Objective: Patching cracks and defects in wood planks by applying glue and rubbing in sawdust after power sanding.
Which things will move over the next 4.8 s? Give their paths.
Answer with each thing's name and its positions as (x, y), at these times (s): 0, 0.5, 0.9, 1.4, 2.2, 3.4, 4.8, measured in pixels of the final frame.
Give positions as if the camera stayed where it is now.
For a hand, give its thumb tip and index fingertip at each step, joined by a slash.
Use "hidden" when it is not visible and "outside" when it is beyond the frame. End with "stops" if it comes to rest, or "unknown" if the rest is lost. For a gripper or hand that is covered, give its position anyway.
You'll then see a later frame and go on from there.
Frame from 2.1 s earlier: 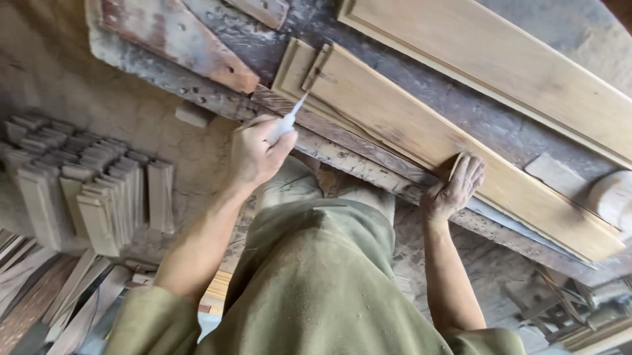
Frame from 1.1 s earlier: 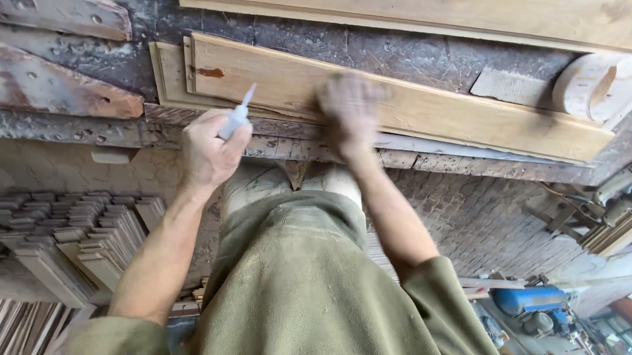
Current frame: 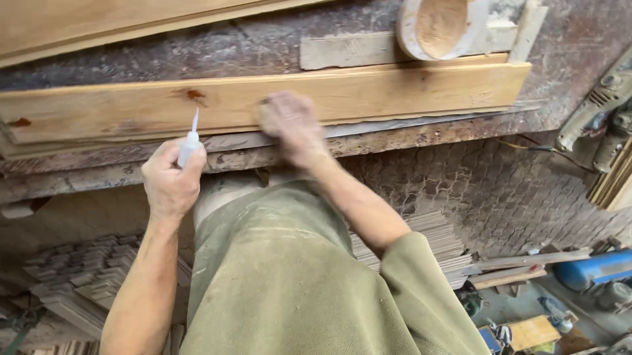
small white glue bottle: (190, 147) (248, 158) (370, 132) (423, 113) (379, 145) (202, 143) (65, 218)
worn sanding pad: (269, 115) (349, 97) (531, 87) (561, 77) (561, 88) stops
wood plank with dark knot: (257, 103) (257, 103) (257, 103) (257, 103) (257, 103) (254, 92) (214, 100)
left hand: (202, 151)/(198, 152) (263, 159)/(253, 162) (375, 139)/(367, 134) (434, 117)/(420, 117) (390, 148)/(381, 149) (208, 147)/(214, 151) (69, 213)/(96, 226)
right hand: (289, 122)/(266, 103) (357, 108)/(349, 83) (514, 90)/(525, 69) (540, 91)/(564, 68) (497, 104)/(530, 77) (318, 133)/(299, 84) (322, 158)/(301, 106)

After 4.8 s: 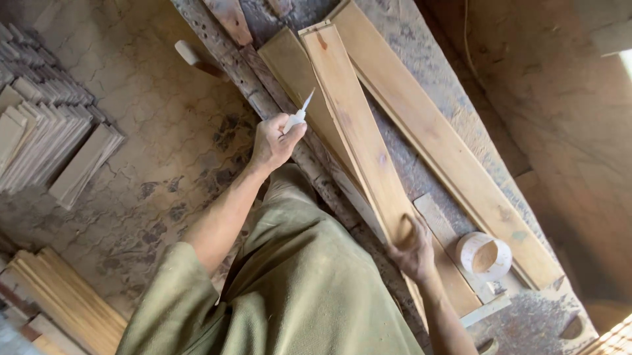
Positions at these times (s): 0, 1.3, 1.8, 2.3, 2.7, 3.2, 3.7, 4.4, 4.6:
small white glue bottle: (294, 121) (274, 71) (308, 96) (299, 87) (276, 72) (279, 78) (317, 103) (329, 130) (336, 140)
wood plank with dark knot: (375, 163) (429, 72) (408, 52) (408, 52) hidden hidden hidden hidden hidden
wood plank with small round knot: (341, 158) (341, 158) (356, 173) (358, 176) (437, 60) (395, 52) stops
wood plank with gray-green patch: (434, 143) (434, 143) (434, 143) (434, 143) (434, 143) (434, 143) (456, 140) (359, 175) (366, 171)
left hand: (305, 125)/(290, 139) (275, 84)/(267, 88) (315, 104)/(308, 100) (309, 99)/(303, 91) (281, 87)/(274, 66) (281, 88)/(278, 84) (326, 114)/(321, 105) (331, 140)/(331, 129) (338, 151)/(337, 140)
right hand: (383, 246)/(407, 213) (414, 76)/(435, 54) (375, 196)/(395, 190) (391, 205)/(403, 215) (460, 66)/(479, 91) (409, 105)/(432, 86) (438, 189)/(456, 146) (348, 202)/(363, 176) (351, 201)/(369, 173)

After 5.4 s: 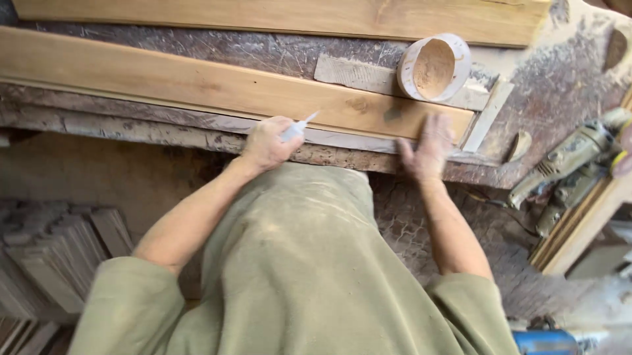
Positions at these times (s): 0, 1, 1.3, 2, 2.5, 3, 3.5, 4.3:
small white glue bottle: (293, 131) (342, 135) (282, 122) (250, 115) (205, 119) (230, 127) (302, 147) (343, 145)
left hand: (303, 137)/(293, 133) (348, 139)/(340, 143) (292, 127)/(288, 132) (254, 117)/(253, 131) (212, 117)/(215, 136) (238, 129)/(232, 149) (313, 150)/(306, 160) (350, 151)/(346, 145)
right hand: (393, 139)/(429, 109) (419, 145)/(454, 114) (422, 144)/(456, 111) (426, 143)/(457, 111) (424, 142)/(457, 110) (447, 80)/(446, 70) (432, 54)/(435, 60) (513, 141)/(518, 132)

